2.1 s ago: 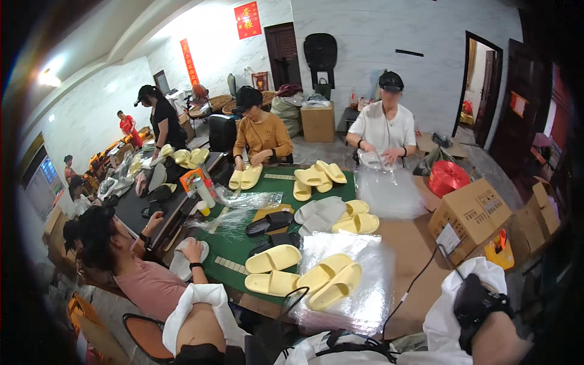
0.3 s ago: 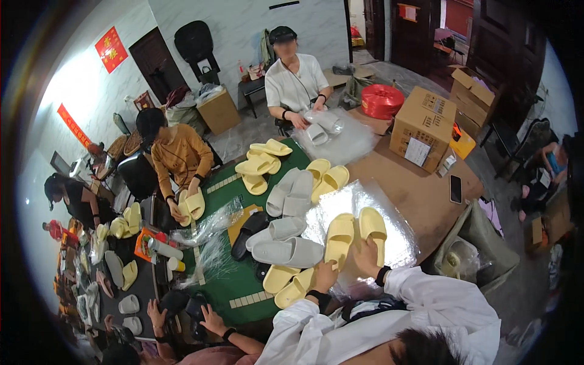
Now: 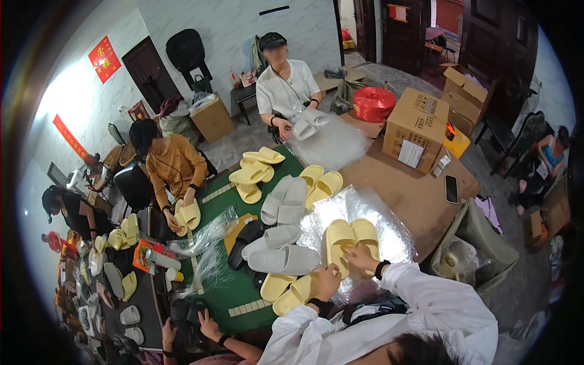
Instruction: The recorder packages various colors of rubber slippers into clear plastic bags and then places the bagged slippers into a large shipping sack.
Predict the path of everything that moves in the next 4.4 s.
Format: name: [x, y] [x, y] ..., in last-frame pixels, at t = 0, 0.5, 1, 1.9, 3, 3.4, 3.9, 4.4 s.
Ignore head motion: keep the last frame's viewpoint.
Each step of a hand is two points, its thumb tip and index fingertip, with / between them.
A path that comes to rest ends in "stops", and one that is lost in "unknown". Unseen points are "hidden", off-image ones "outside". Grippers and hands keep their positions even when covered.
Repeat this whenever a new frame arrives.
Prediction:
pair of yellow slippers: [352, 243] [380, 219] [404, 246] [399, 268] [385, 240] [382, 226] [400, 223] [402, 236]
clear plastic bag: hidden hidden hidden hidden [361, 235] [387, 234] hidden hidden
left hand: [340, 274]/[337, 270] [370, 272]/[366, 257] [373, 273]/[369, 261] [359, 265]/[364, 252] [379, 257]/[383, 243] [386, 263]/[392, 250] [357, 264]/[360, 258] [364, 275]/[364, 264]
right hand: [345, 256]/[345, 249] [379, 229]/[379, 224] [406, 250]/[400, 244] [404, 268]/[397, 271] [386, 255]/[388, 247] [383, 238]/[382, 232] [399, 229]/[402, 228] [410, 236]/[407, 230]

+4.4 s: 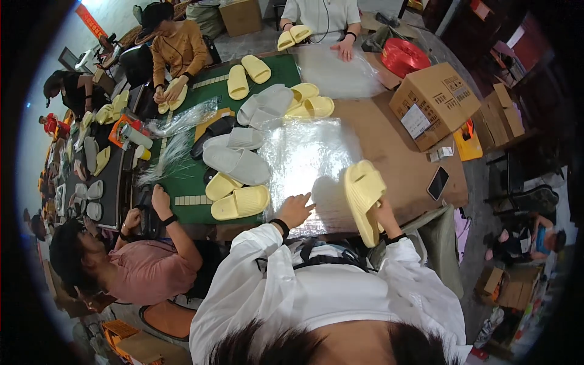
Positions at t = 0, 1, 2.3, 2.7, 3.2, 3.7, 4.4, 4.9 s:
pair of yellow slippers: [364, 197] [344, 220] [344, 221] [355, 205] [344, 173] [361, 160] [379, 139] [379, 139]
clear plastic bag: hidden hidden hidden [317, 171] [330, 169] [366, 169] [386, 154] [386, 154]
left hand: [310, 214]/[315, 204] [303, 205]/[305, 200] [307, 196]/[310, 188] [323, 187]/[323, 175] [353, 210]/[361, 199] [363, 228]/[373, 216] [260, 159]/[234, 140] [249, 142]/[242, 135]
right hand: [371, 202]/[372, 194] [350, 220]/[346, 216] [351, 221]/[349, 219] [355, 205]/[354, 200] [343, 191]/[348, 186] [358, 172]/[363, 168] [364, 218]/[367, 206] [336, 226]/[338, 214]

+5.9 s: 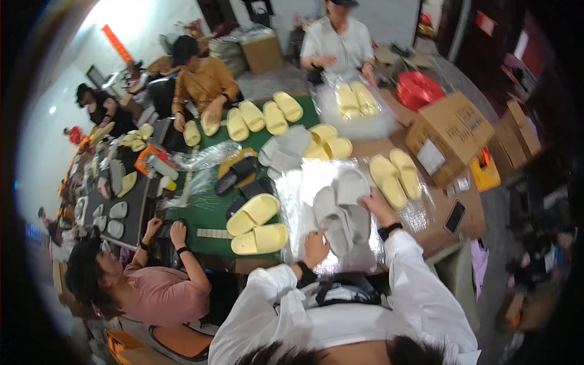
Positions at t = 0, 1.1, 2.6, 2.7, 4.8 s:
pair of gray slippers: [341, 210] [351, 205] [355, 247] [356, 246] [330, 197]
clear plastic bag: [324, 214] [324, 214] [326, 210] [326, 209] [337, 203]
left hand: [326, 243]/[323, 228] [318, 263]/[319, 252] [326, 234]/[330, 221] [328, 236]/[332, 221] [319, 224]/[324, 205]
right hand: [361, 201]/[365, 191] [342, 207]/[345, 204] [369, 247]/[366, 243] [369, 245]/[368, 240] [346, 214]/[351, 206]

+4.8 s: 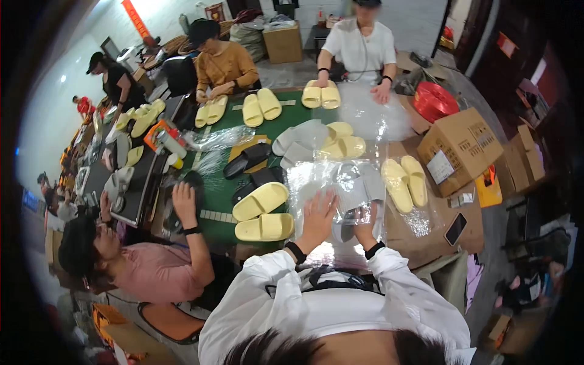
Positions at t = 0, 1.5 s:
pair of gray slippers: [356, 188] [458, 177]
clear plastic bag: [349, 198] [401, 183]
left hand: [329, 217]/[337, 198] [373, 324]/outside
right hand: [355, 211]/[361, 204] [417, 233]/[420, 231]

